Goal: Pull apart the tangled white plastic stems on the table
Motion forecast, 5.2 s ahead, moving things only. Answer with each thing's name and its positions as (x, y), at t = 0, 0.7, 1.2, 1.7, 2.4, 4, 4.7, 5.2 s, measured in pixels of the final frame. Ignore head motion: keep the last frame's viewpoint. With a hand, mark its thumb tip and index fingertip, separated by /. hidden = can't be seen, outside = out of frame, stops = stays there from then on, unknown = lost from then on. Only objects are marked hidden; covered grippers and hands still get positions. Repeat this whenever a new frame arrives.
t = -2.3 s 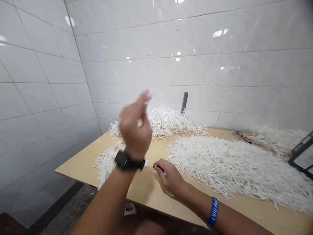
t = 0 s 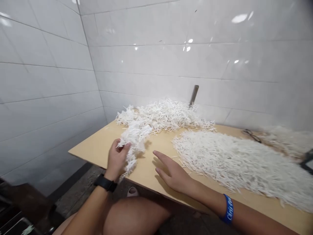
large tangled clump of white plastic stems: (133, 141) (146, 149) (132, 143) (132, 148) (121, 150) (133, 122) (129, 136) (129, 136)
small bunch of white plastic stems: hidden (142, 176) (154, 161) (158, 162) (147, 177) (149, 153) (162, 150) (162, 157)
left hand: (130, 144)/(124, 143) (142, 146)/(142, 150) (116, 132)/(111, 139) (114, 140)/(104, 137) (133, 169)/(140, 152) (146, 122)/(144, 119) (155, 153)/(160, 127) (156, 159)/(158, 155)
right hand: (157, 169)/(152, 152) (150, 165)/(147, 157) (166, 151)/(161, 148) (169, 154)/(163, 150) (156, 171)/(146, 165) (155, 160)/(155, 165) (161, 154)/(163, 156) unknown

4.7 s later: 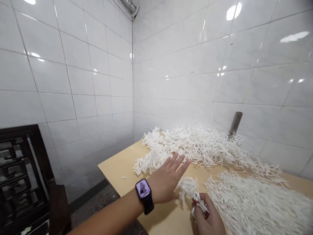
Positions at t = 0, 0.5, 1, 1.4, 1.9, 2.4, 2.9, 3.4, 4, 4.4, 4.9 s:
small bunch of white plastic stems: (192, 195) (191, 205) (189, 207) (185, 205) (184, 215) (180, 230) (180, 203) (177, 206) outside (192, 208) (187, 213)
left hand: (182, 197)/(191, 161) (184, 206)/(187, 201) (178, 204)/(175, 203) (174, 193)/(179, 195) (173, 197)/(174, 200) (175, 208)/(176, 215) (175, 203)/(182, 202) (176, 201)/(183, 190) (182, 207)/(181, 178) (171, 195)/(174, 176) (170, 208)/(175, 192)

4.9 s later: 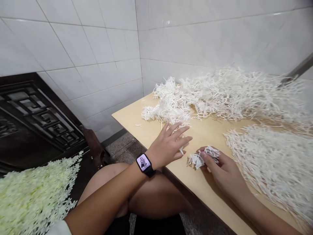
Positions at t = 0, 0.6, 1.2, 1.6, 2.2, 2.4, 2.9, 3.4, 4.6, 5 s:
small bunch of white plastic stems: (203, 157) (213, 152) (213, 153) (218, 156) (215, 162) (215, 162) (224, 161) (221, 155) (236, 155) (237, 153)
left hand: (185, 151)/(192, 139) (202, 153)/(198, 140) (206, 150)/(209, 146) (224, 158)/(212, 129) (214, 146)/(224, 150) (211, 143)/(222, 155) (195, 132)/(202, 137) (216, 142)/(217, 150) (193, 146)/(198, 135) (198, 156)/(197, 159)
right hand: (202, 153)/(199, 155) (211, 149)/(210, 151) (207, 153)/(206, 166) (219, 160)/(210, 171) (207, 158)/(203, 177) (211, 160)/(211, 182) (219, 157)/(214, 173) (214, 148)/(212, 165) (227, 145)/(214, 150) (232, 143)/(216, 144)

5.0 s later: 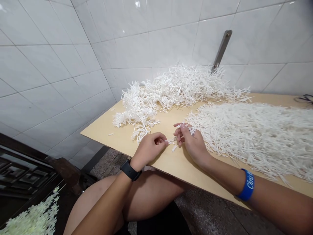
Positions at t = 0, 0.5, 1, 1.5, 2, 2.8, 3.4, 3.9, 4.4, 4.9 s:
small bunch of white plastic stems: (187, 129) (200, 134) (222, 143) outside (155, 230) (160, 226) (158, 204) (159, 206) (163, 213) (170, 227)
left hand: (166, 143)/(166, 145) (175, 156)/(167, 136) (194, 134)/(191, 126) (181, 167)/(184, 163) (153, 222)/(161, 200) (161, 222)/(175, 214) (160, 193)/(163, 201) (158, 196)/(158, 201) (146, 184)/(150, 185) (157, 186)/(160, 188)

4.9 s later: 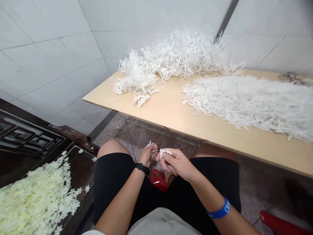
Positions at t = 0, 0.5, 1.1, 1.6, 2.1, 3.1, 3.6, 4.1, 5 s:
left hand: (154, 143)/(156, 145) (157, 143)/(158, 144) (157, 142)/(160, 141) (161, 143)/(166, 143) (147, 128)/(151, 128) (176, 100)/(177, 97) (166, 107)/(170, 102) (168, 104)/(172, 100) (146, 100)/(142, 99)
right hand: (163, 152)/(159, 161) (217, 89)/(211, 89) (217, 89)/(207, 78) (157, 149)/(159, 156) (175, 155)/(162, 155) (179, 121)/(170, 120) unknown

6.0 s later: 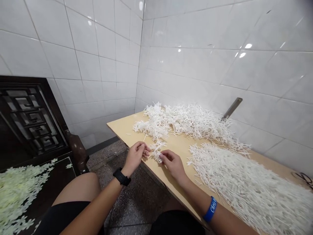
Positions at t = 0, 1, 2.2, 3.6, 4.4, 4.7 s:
left hand: (147, 144)/(148, 148) (163, 149)/(168, 150) (162, 153)/(168, 155) (159, 144)/(163, 150) (162, 154)/(162, 155) (163, 154)/(161, 158)
right hand: (160, 155)/(160, 155) (157, 154)/(155, 154) (153, 159)/(156, 171) (163, 152)/(163, 159) (161, 155)/(161, 163) (161, 156)/(164, 165)

